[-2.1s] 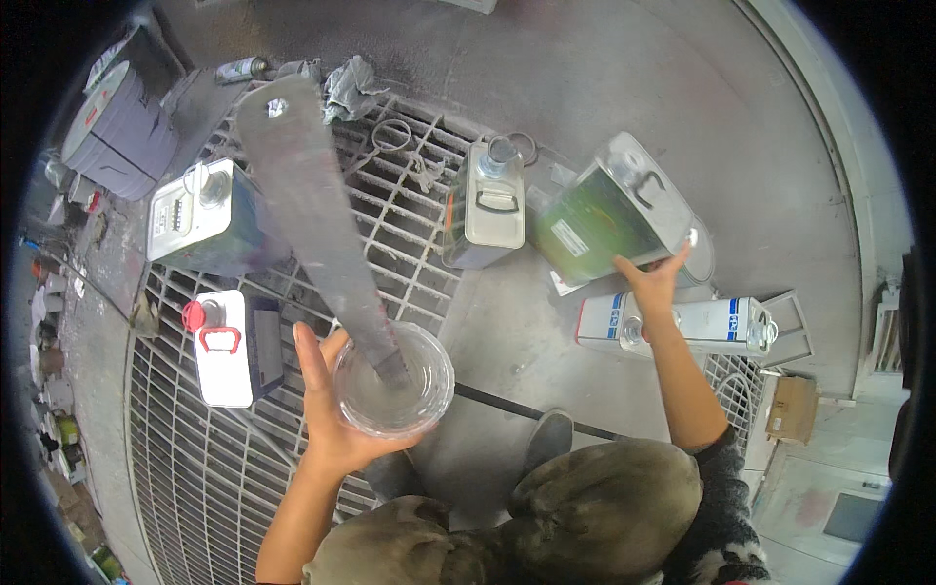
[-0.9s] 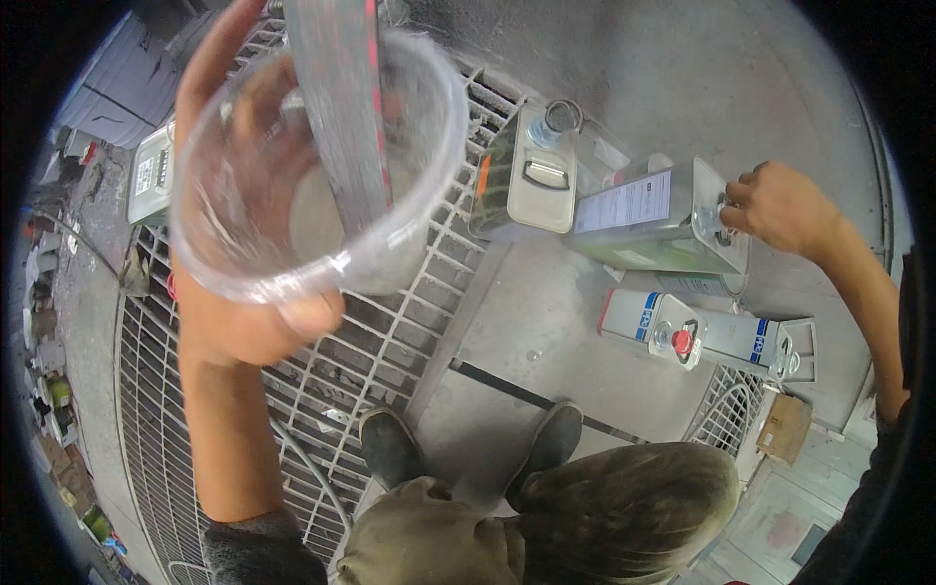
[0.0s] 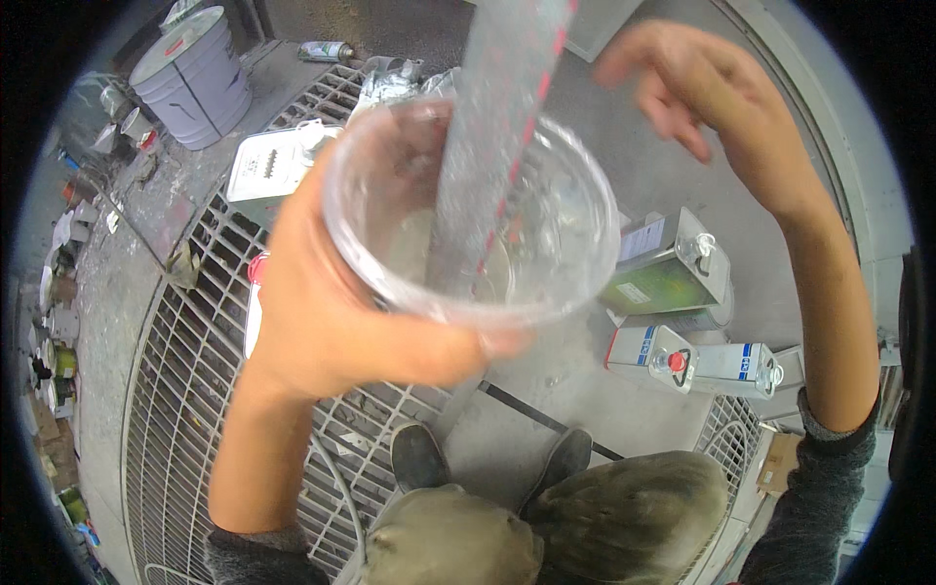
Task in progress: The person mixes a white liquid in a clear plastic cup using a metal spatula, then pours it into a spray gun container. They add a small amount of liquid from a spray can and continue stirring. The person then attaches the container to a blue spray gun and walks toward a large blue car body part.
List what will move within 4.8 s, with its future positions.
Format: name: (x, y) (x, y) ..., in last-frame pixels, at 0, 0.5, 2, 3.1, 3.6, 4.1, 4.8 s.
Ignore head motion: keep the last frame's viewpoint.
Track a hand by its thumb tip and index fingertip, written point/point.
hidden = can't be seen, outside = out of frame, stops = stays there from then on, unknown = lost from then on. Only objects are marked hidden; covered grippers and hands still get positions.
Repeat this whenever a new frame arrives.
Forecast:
clear plastic mixing cup: (468, 219) (420, 365) (402, 358) hidden hidden hidden hidden
long metal spatula: (494, 124) (411, 178) (376, 208) hidden hidden hidden hidden
rectangular can with blue spout and orange label: (554, 225) (554, 225) (554, 225) (504, 244) (517, 258) stops
small black cap: (582, 181) (582, 181) (582, 181) (582, 181) (536, 223) (533, 217) hidden
left hand: (523, 366)/(447, 102) (459, 496)/(354, 233) (451, 458)/(344, 285) unknown
right hand: (669, 78)/(637, 96) outside/(470, 75) (529, 119)/(530, 97) (552, 274)/(545, 192) (545, 252)/(542, 207) (532, 230)/(555, 209) (537, 222)/(528, 218)

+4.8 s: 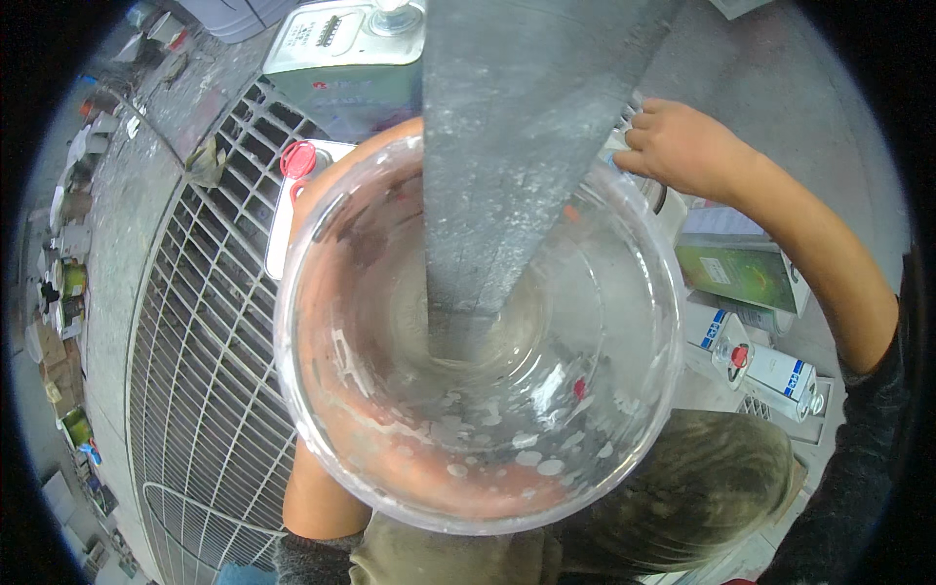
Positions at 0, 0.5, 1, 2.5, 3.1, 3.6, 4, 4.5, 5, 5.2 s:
clear plastic mixing cup: hidden hidden hidden (563, 333) (578, 309) (529, 290) (469, 257) (438, 248) (447, 263) (454, 267)
long metal spatula: hidden hidden hidden (628, 142) (651, 171) (564, 102) (470, 79) (469, 73) (491, 111) (501, 121)
rectangular can with blue spout and orange label: (658, 202) (658, 202) (658, 202) (658, 202) (658, 202) (658, 202) (618, 186) (682, 217) (709, 267) (708, 283)
small black cap: hidden hidden hidden hidden hidden hidden hidden (794, 161) (864, 164) (872, 170)
right hand: (649, 164)/(640, 157) (635, 169)/(667, 163) (648, 129)/(638, 107) (809, 121)/(732, 20) (771, 118)/(699, 21) (664, 283)/(723, 230) (618, 231)/(664, 198) (710, 336)/(756, 233) (812, 345)/(870, 195) (803, 367)/(866, 206)

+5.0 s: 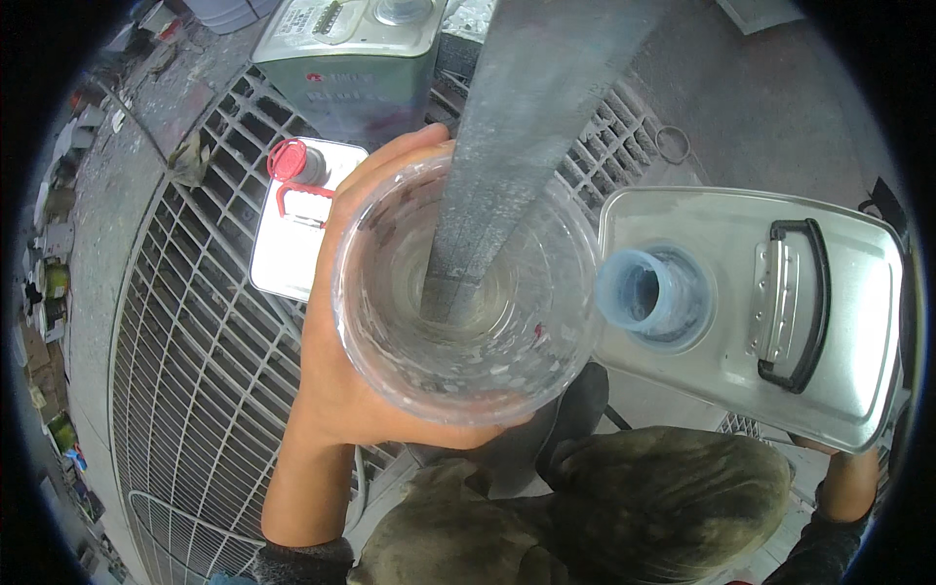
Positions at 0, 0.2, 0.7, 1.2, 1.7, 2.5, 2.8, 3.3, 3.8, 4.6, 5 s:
clear plastic mixing cup: (465, 291) (472, 296) (493, 300) (497, 295) (496, 293) (487, 286) (490, 283) (499, 281) (509, 282) (508, 272) (510, 258)
long metal spatula: (524, 117) (534, 129) (566, 127) (556, 127) (547, 128) (528, 123) (527, 122) (537, 124) (559, 117) (557, 115) (552, 110)
rectangular can with blue spout and orange label: (749, 312) (749, 331) (763, 354) (770, 355) (771, 345) (773, 344) (772, 341) (773, 338) (769, 332) (755, 331) (750, 308)
left hand: (496, 434)/(426, 151) (506, 433)/(433, 154) (536, 417)/(444, 166) (534, 431)/(463, 162) (539, 425)/(468, 173) (538, 413)/(442, 160) (541, 403)/(443, 155) (541, 404)/(464, 159) (549, 404)/(485, 166) (548, 373)/(493, 165) (553, 379)/(486, 154)
right hand: (820, 373)/(881, 228) (811, 394)/(878, 241) (797, 418)/(865, 266) (789, 442)/(858, 301) (794, 466)/(859, 338) (788, 466)/(843, 352) (787, 463)/(840, 353) (790, 461)/(837, 357) (793, 458)/(835, 362) (770, 431)/(862, 238) (774, 408)/(850, 225)

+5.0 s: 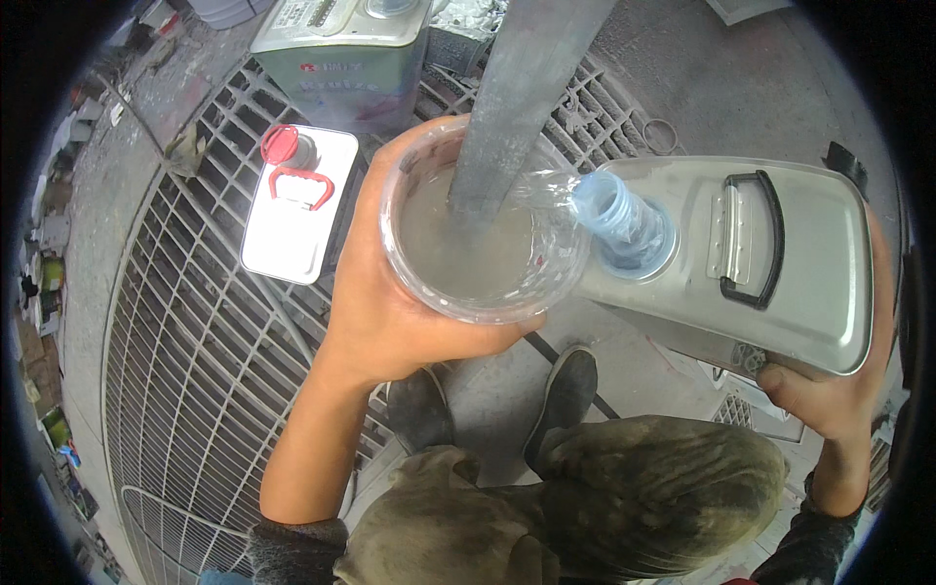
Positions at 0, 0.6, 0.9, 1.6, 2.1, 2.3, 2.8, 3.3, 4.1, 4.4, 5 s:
clear plastic mixing cup: (484, 222) (497, 215) (476, 220) (375, 246) (331, 264) (291, 278) (89, 501) hidden hidden (69, 164) (73, 163)
long metal spatula: (522, 85) (536, 89) (506, 82) (314, 60) (240, 149) (199, 187) hidden hidden hidden hidden hidden
rectangular can with blue spout and orange label: (724, 260) (701, 258) (641, 221) (644, 225) (636, 229) (636, 229) (636, 229) (636, 229) hidden hidden hidden
small black cap: (845, 164) (803, 214) (716, 208) (692, 198) (675, 191) (669, 194) (676, 203) (619, 135) hidden hidden hidden
left hand: (530, 344)/(462, 127) (535, 331)/(475, 120) (512, 318)/(429, 132) (420, 348)/(288, 195) (368, 347)/(246, 230) (346, 354)/(216, 248) (169, 565)/(98, 459) unknown
right hand: (762, 376)/(831, 193) (723, 349)/(795, 227) (659, 272)/(708, 216) (677, 276)/(720, 237) (689, 206)/(693, 191) (690, 209)/(691, 200) (678, 189)/(675, 210) (487, 452)/(531, 468) (84, 147)/(84, 157) (101, 151)/(105, 149) (85, 184)/(88, 183)

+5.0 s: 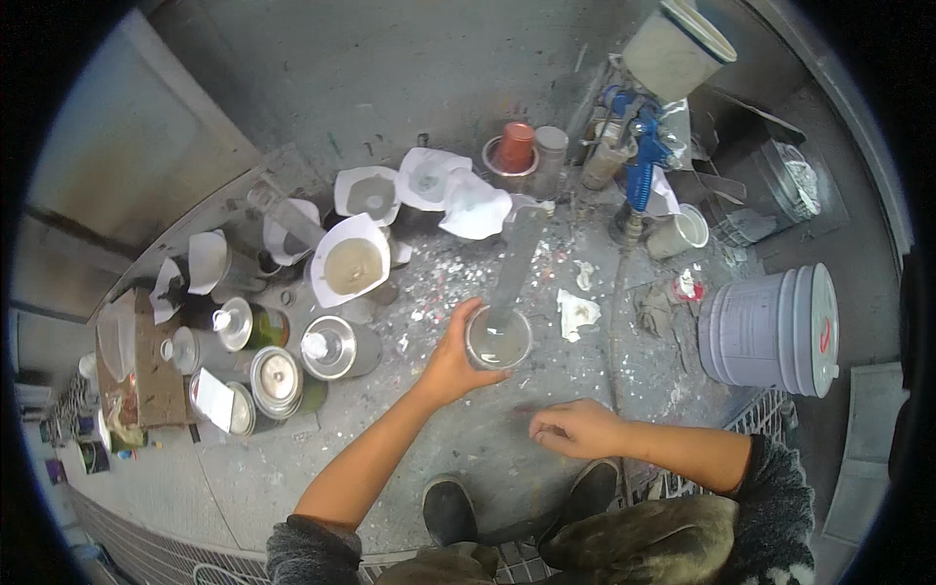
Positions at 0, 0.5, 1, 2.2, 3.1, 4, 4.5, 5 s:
round silver can with spout: (341, 348) (341, 348) (345, 348) (518, 469) (601, 446) (602, 448) (585, 435) (573, 442)
white plastic cap: (313, 345) (313, 345) (316, 347) (476, 482) (537, 434) (536, 433) (529, 424) (475, 335)
left hand: (507, 375)/(477, 299) (409, 382)/(397, 333) (304, 365)/(313, 334) (470, 481)/(465, 459) (527, 433)/(524, 414) (525, 432)/(524, 416) (519, 425)/(516, 410) (468, 339)/(460, 324)
right hand: (543, 440)/(539, 434) (533, 419)/(532, 410) (502, 451)/(501, 443) (520, 501)/(517, 434) (595, 499)/(608, 394) (596, 494)/(605, 399) (584, 484)/(591, 387) (579, 484)/(589, 400)

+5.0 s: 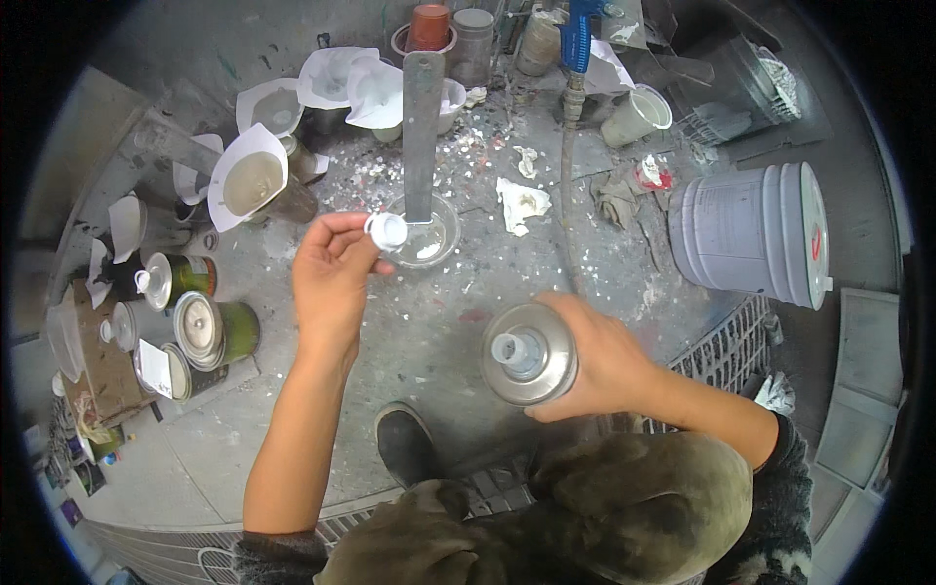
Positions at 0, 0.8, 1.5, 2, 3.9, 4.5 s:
round silver can with spout: (529, 352) (578, 338) (502, 358) (291, 393) (262, 380) (252, 347)
white plastic cap: (388, 231) (388, 240) (388, 251) (208, 380) (210, 378) (203, 363)
left hand: (378, 236)/(369, 220) (403, 216)/(431, 203) (360, 260)/(358, 232) (221, 423)/(210, 385) (212, 398)/(196, 371) (193, 358)/(223, 372)
right hand: (539, 405)/(539, 297) (576, 382)/(591, 296) (520, 420)/(501, 297) (320, 463)/(286, 319) (298, 429)/(243, 335) (289, 386)/(248, 291)

